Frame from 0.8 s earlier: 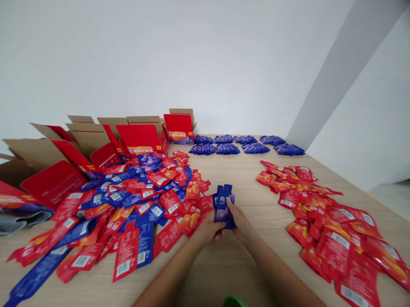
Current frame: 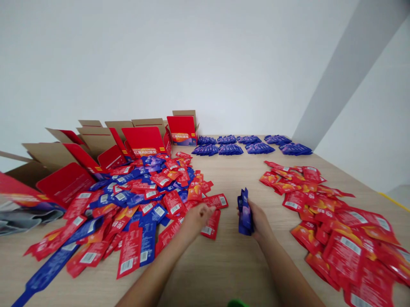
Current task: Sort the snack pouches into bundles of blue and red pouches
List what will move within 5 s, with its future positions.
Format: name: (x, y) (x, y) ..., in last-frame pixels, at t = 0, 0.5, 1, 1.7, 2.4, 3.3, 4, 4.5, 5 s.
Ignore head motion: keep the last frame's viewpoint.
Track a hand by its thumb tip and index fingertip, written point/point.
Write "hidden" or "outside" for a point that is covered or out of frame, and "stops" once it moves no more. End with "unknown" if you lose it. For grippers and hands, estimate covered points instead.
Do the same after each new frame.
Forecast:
bunch of blue snack pouches: (245, 213) (241, 214) (242, 212) (237, 215) (240, 211) (233, 213) (228, 210) (229, 210) (231, 207)
blue snack pouch: (191, 174) (191, 174) (186, 179) (223, 203) (209, 203) hidden hidden hidden hidden
left hand: (213, 209)/(211, 218) (185, 185)/(189, 179) (182, 180)/(184, 180) (221, 213)/(220, 208) (216, 209)/(211, 204) (234, 214)/(235, 207) (219, 206)/(219, 205) (231, 214)/(223, 204) unknown
right hand: (245, 199)/(242, 203) (242, 205)/(245, 194) (244, 201)/(245, 196) (239, 202)/(239, 198) (240, 212)/(246, 192) (235, 204)/(245, 191) (233, 204)/(229, 203) (231, 206)/(228, 203) (231, 213)/(235, 197)

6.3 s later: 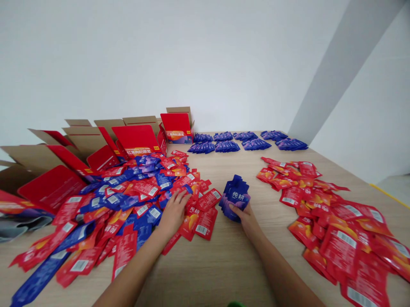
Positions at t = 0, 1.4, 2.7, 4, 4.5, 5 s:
bunch of blue snack pouches: (235, 198) (234, 211) (236, 203) (252, 202) (250, 201) (261, 207)
blue snack pouch: (183, 191) (216, 208) hidden hidden hidden hidden
blue snack pouch: (163, 182) (163, 182) (163, 182) (165, 183) (213, 209) (224, 206)
left hand: (179, 210)/(190, 196) (218, 197)/(218, 199) (218, 201)/(218, 193) (162, 184)/(163, 180) (213, 203)/(208, 210) (231, 218)/(224, 214)
right hand: (230, 204)/(235, 194) (226, 211)/(222, 210) (231, 207)/(226, 204) (250, 200)/(261, 191) (252, 196)/(257, 189) (231, 211)/(233, 231)

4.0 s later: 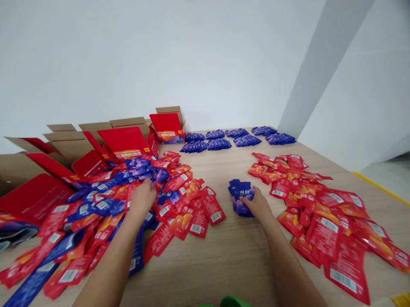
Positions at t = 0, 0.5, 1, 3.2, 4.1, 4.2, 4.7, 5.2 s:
blue snack pouch: (156, 185) (204, 207) (215, 204) (204, 211) (254, 197) (253, 199) hidden hidden
blue snack pouch: hidden hidden hidden (172, 199) (176, 195) (176, 197) (172, 199) (207, 233)
left hand: (152, 187)/(154, 183) (203, 202)/(200, 209) (221, 215)/(215, 212) (218, 232)/(210, 253) (178, 201)/(169, 195) (179, 202)/(169, 196) (171, 195)/(168, 196) (206, 220)/(209, 224)
right hand: (242, 196)/(252, 186) (242, 191)/(247, 185) (221, 208)/(224, 227) (207, 225)/(211, 248) (250, 201)/(254, 195) (251, 203)/(258, 195) (238, 208)/(235, 200) (214, 227)/(210, 226)

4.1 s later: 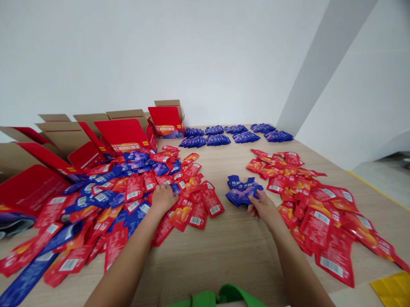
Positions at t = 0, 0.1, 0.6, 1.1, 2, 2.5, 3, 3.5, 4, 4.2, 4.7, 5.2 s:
blue snack pouch: (175, 188) (175, 191) (171, 192) (208, 222) (259, 186) (263, 189) (268, 189) (273, 188) (281, 188) stops
red snack pouch: (198, 212) (198, 212) (198, 212) (198, 209) (199, 204) (196, 208) (192, 212) stops
left hand: (177, 194)/(168, 189) (178, 195)/(168, 189) (170, 188)/(167, 189) (206, 211)/(209, 215) (228, 209)/(224, 200) (217, 198)/(210, 190) (241, 195)/(235, 199) (224, 184)/(225, 185) (219, 185)/(220, 185) (224, 181)/(226, 181) (226, 180)/(227, 180) (217, 182)/(218, 182)
right hand: (248, 195)/(251, 189) (249, 196)/(255, 189) (236, 201)/(233, 193) (214, 218)/(210, 218) (264, 193)/(264, 206) (266, 194)/(265, 208) (270, 197)/(266, 207) (273, 199)/(267, 208) (282, 199)/(274, 209) stops

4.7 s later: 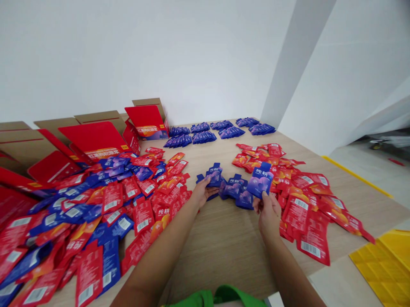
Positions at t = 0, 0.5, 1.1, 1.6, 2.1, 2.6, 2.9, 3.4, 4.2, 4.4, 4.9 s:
bunch of blue snack pouches: (225, 186) (223, 186) (227, 185) (227, 186) (226, 186) (222, 194) (222, 201) stops
left hand: (212, 179)/(213, 178) (202, 182)/(203, 181) (218, 178)/(218, 177) (230, 184)/(232, 184) (224, 185)/(227, 185) (217, 206)/(219, 209) (215, 218)/(210, 220) (191, 209)/(189, 200) (223, 197)/(219, 184) stops

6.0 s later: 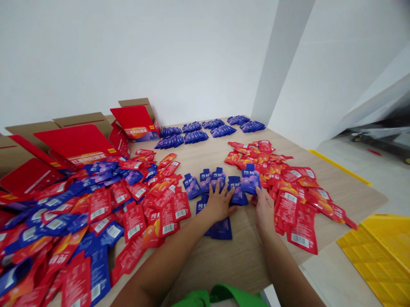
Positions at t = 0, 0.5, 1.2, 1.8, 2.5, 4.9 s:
bunch of blue snack pouches: (217, 191) (215, 199) (212, 199) (211, 201) (214, 198) (208, 182)
blue snack pouch: (250, 180) (236, 194) (232, 191) (216, 204) hidden hidden
left hand: (239, 207)/(235, 188) (216, 219)/(201, 200) (216, 221)/(204, 194) (208, 211)/(204, 202) (209, 202)/(210, 193) (207, 183)/(209, 179)
right hand: (257, 188)/(253, 191) (239, 197)/(243, 206) (232, 195)/(239, 177) (211, 216)/(210, 200) (212, 208)/(215, 196) (207, 188)/(217, 171)

